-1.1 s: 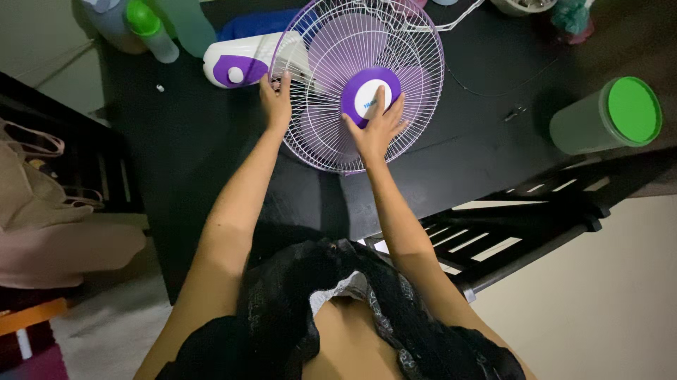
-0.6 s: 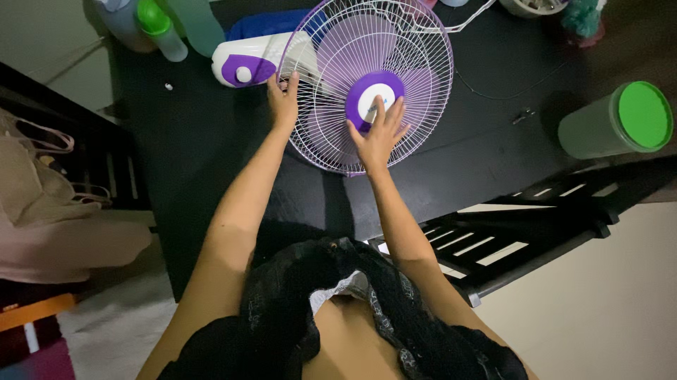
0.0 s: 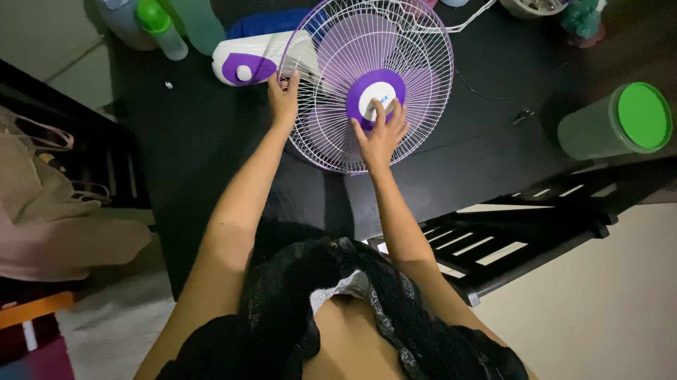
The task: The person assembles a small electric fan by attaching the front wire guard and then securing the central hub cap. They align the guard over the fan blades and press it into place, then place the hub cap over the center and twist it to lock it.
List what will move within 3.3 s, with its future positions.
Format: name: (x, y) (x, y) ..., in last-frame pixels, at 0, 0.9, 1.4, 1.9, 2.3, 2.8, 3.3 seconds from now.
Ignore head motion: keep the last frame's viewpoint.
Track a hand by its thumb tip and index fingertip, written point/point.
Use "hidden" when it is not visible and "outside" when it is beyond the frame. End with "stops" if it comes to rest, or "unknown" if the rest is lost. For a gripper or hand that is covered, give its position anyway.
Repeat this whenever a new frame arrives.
round wire fan guard with purple hub cap: (368, 87) (365, 87) (363, 87) (368, 78) (387, 77) (392, 91) (393, 91)
left hand: (297, 73)/(281, 65) (355, 122)/(367, 97) (353, 127)/(365, 99) (350, 93)/(348, 59) (354, 85)/(351, 49) (368, 122)/(359, 88) (369, 129)/(359, 96)
right hand: (351, 122)/(375, 101) (356, 123)/(380, 105) (363, 124)/(383, 108) (392, 101)/(413, 90) (406, 99)/(424, 86) (377, 135)/(398, 113) (371, 147)/(388, 128)

